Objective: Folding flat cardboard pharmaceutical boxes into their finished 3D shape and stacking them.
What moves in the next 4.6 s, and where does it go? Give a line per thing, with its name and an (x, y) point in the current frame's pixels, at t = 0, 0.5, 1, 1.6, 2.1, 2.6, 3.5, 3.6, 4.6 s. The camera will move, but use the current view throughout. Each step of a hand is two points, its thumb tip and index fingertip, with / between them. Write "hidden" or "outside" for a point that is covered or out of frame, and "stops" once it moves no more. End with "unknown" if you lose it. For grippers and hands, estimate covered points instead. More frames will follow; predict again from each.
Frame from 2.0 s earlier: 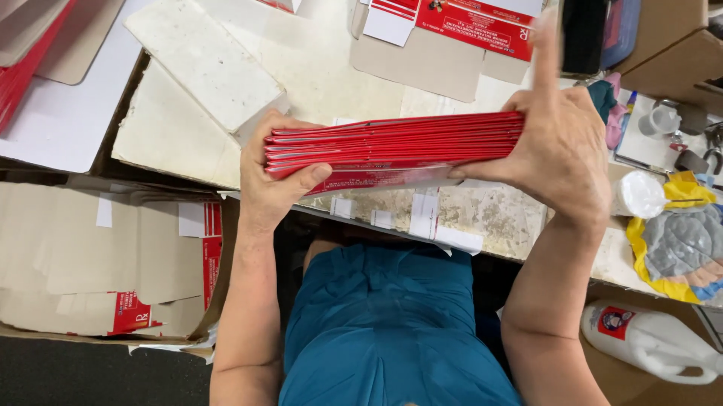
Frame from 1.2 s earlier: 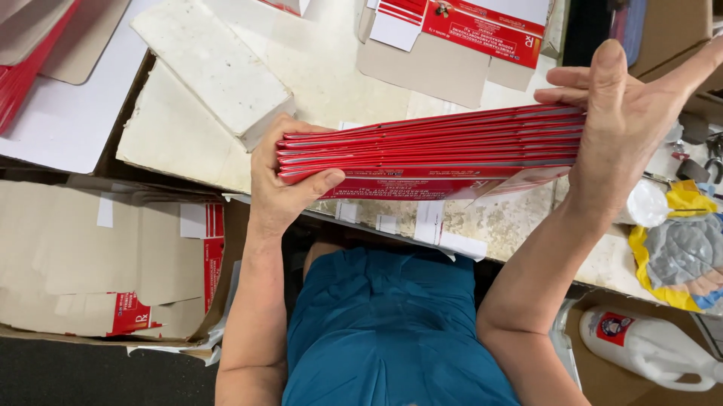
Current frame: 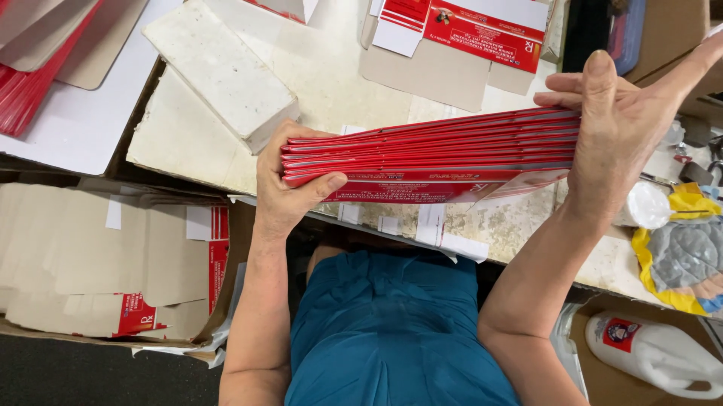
left hand: (347, 177)/(324, 146) (347, 179)/(325, 146) (347, 180)/(325, 147) (349, 180)/(327, 148) (352, 182)/(328, 150) (349, 183)/(329, 150) (346, 182)/(325, 148) (345, 185)/(321, 151) (372, 185)/(345, 152)
right hand: (600, 91)/(711, 57) (594, 91)/(709, 51) (594, 91)/(707, 52) (593, 84)/(714, 43) (592, 65)/(722, 31) (590, 95)/(696, 55) (577, 108)/(673, 59) (582, 103)/(682, 54) (416, 215)/(447, 72)

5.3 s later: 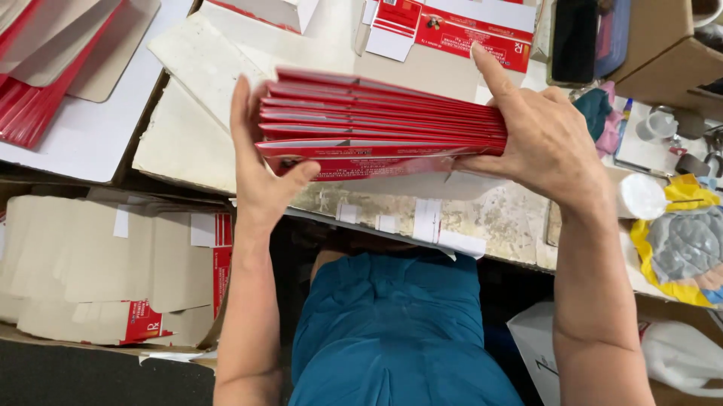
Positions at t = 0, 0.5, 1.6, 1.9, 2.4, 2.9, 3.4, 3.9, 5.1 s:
stack of red flattened cardboard boxes: (384, 127) (379, 124) (379, 135) (376, 135) (378, 149) (379, 152) (378, 154) (383, 154) (410, 145)
left hand: (316, 169)/(250, 84) (313, 181)/(255, 136) (284, 166)/(256, 118) (300, 194)/(255, 118) (327, 184)/(252, 103) (326, 181)/(286, 136) (323, 183)/(284, 141) stops
right hand: (458, 173)/(481, 49) (458, 167)/(504, 38) (447, 173)/(510, 43) (446, 173)/(506, 45) (453, 175)/(499, 54) (446, 177)/(493, 61) (447, 177)/(494, 63) (446, 176)/(535, 51) (552, 117)/(595, 93)

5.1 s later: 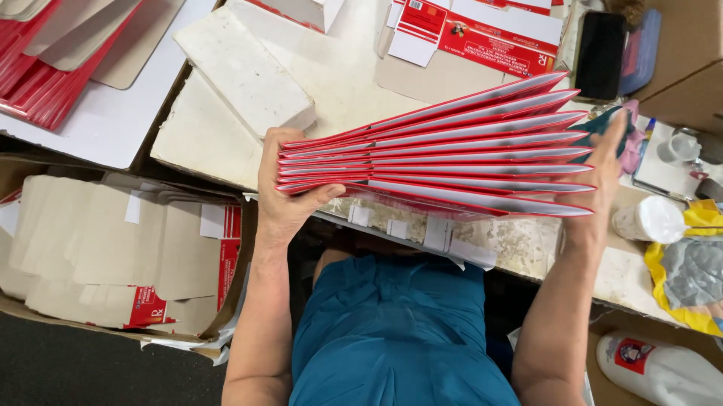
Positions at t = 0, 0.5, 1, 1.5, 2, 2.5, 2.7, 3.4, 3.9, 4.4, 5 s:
stack of red flattened cardboard boxes: (435, 158) (436, 157) (433, 156) (444, 178) (480, 178) (497, 187) (497, 204) (496, 202) (495, 193) stops
round pink and dark green cloth pad: (604, 133) (604, 133) (598, 126) (484, 42) (395, 126) (395, 126) (395, 126) (394, 134) (435, 110) (428, 202) (442, 196)
left hand: (349, 190)/(309, 148) (349, 191)/(311, 148) (347, 190)/(309, 148) (361, 207)/(329, 162) (420, 213)/(390, 168) (327, 136)/(361, 110) (394, 156)/(400, 131) (406, 165)/(406, 155) (375, 112)/(386, 101) (422, 170)/(433, 143) (393, 176)/(414, 149)
right hand: (577, 138)/(623, 117) (556, 150)/(591, 129) (631, 136)/(659, 98) (532, 36)/(547, 3) (504, 227)/(511, 94) (496, 220)/(518, 113) (494, 226)/(516, 126) (492, 227)/(520, 127) (484, 224)/(527, 118) (485, 229)/(534, 111) (484, 229)/(536, 114)

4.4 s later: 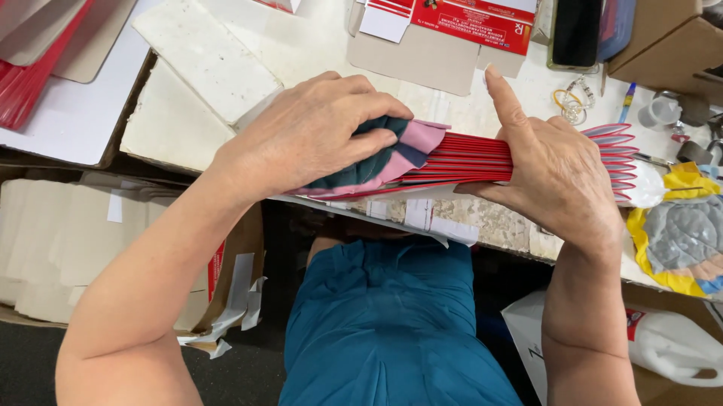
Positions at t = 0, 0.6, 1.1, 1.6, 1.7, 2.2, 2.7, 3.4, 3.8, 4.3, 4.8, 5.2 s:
stack of red flattened cardboard boxes: (469, 160) (470, 162) (466, 157) (465, 157) (465, 157) (464, 158) (467, 159) (465, 165) (462, 167) (459, 167) (463, 159) (454, 156)
round pink and dark green cloth pad: (367, 158) (369, 149) (347, 141) (352, 110) (351, 109) (264, 124) (344, 117) (349, 142) (311, 145) (337, 136) (329, 136) (301, 124)
left hand: (390, 141)/(400, 112) (361, 149)/(380, 119) (354, 120)/(371, 91) (360, 154)/(378, 138) (355, 157)/(374, 140) (290, 108)/(288, 98) (341, 135)/(350, 121) (377, 142)/(377, 129) (337, 135)/(332, 118) (357, 147)/(343, 135) (345, 167)/(336, 156) (297, 104)/(298, 84)
right hand: (462, 199)/(501, 70) (461, 199)/(502, 73) (460, 196)/(498, 73) (460, 197)/(493, 73) (458, 197)/(494, 73) (456, 195)/(498, 76) (458, 197)/(496, 78) (449, 195)/(504, 77) (449, 199)/(503, 81) (446, 196)/(504, 79) (449, 196)/(513, 73) (448, 190)/(515, 73)

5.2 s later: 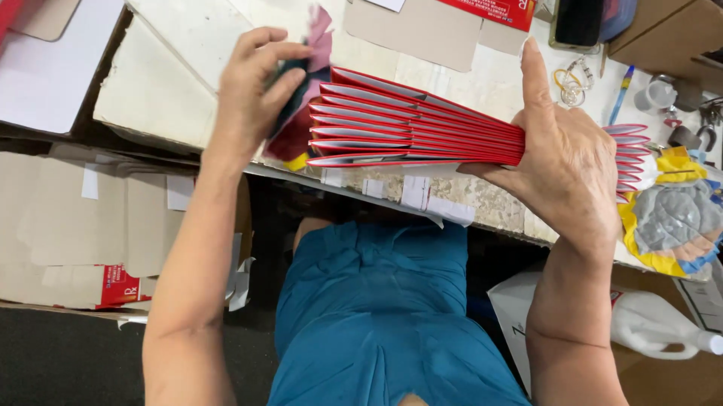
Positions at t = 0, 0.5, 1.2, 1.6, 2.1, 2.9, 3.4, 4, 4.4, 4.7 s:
stack of red flattened cardboard boxes: (469, 135) (474, 139) (459, 137) (461, 143) (452, 152) (417, 157) (350, 168) (252, 144) (363, 200) (389, 193)
round pink and dark green cloth pad: (296, 96) (305, 92) (305, 92) (305, 92) (305, 92) (305, 92) (305, 92) (385, 89) (468, 85) (555, 133)
left hand: (294, 73)/(296, 50) (375, 205)/(304, 62) (358, 198)/(286, 144) (358, 188)/(304, 149) (362, 193)/(300, 94) (321, 197)/(270, 104) (302, 169)/(245, 140) (260, 186)/(182, 175) (315, 209)/(244, 201) (301, 236)/(262, 218)
right hand: (458, 172)/(544, 44) (457, 177)/(536, 47) (456, 171)/(541, 50) (451, 166)/(540, 53) (437, 174)/(509, 53) (517, 205)/(663, 88) (497, 168)/(624, 46) (418, 119)/(421, 102) (538, 114)/(572, 66) (562, 123)/(612, 60)

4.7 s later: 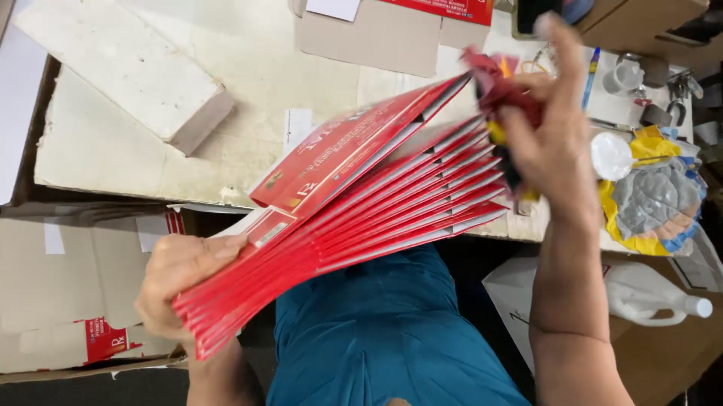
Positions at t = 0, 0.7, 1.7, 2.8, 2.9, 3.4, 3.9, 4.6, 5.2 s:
stack of red flattened cardboard boxes: (345, 203) (327, 175) (368, 152) (368, 151) (365, 151) (368, 146) (376, 151) (377, 150) (369, 157)
round pink and dark green cloth pad: (508, 118) (521, 86) (518, 63) stops
left hand: (256, 261)/(207, 251) (246, 237)/(163, 243) (377, 259)/(396, 247) (365, 208)/(367, 183) (367, 212)/(369, 187) (377, 266)/(384, 262) (386, 98)/(372, 104) (386, 100)/(371, 104) (375, 111)/(363, 92)
right hand: (514, 108)/(555, 40) (545, 100)/(605, 39) (451, 138)/(516, 98) (450, 136)/(513, 97) (450, 135)/(513, 96) (450, 134)/(513, 94) (449, 136)/(512, 97) (457, 130)/(524, 83) (328, 6)/outside

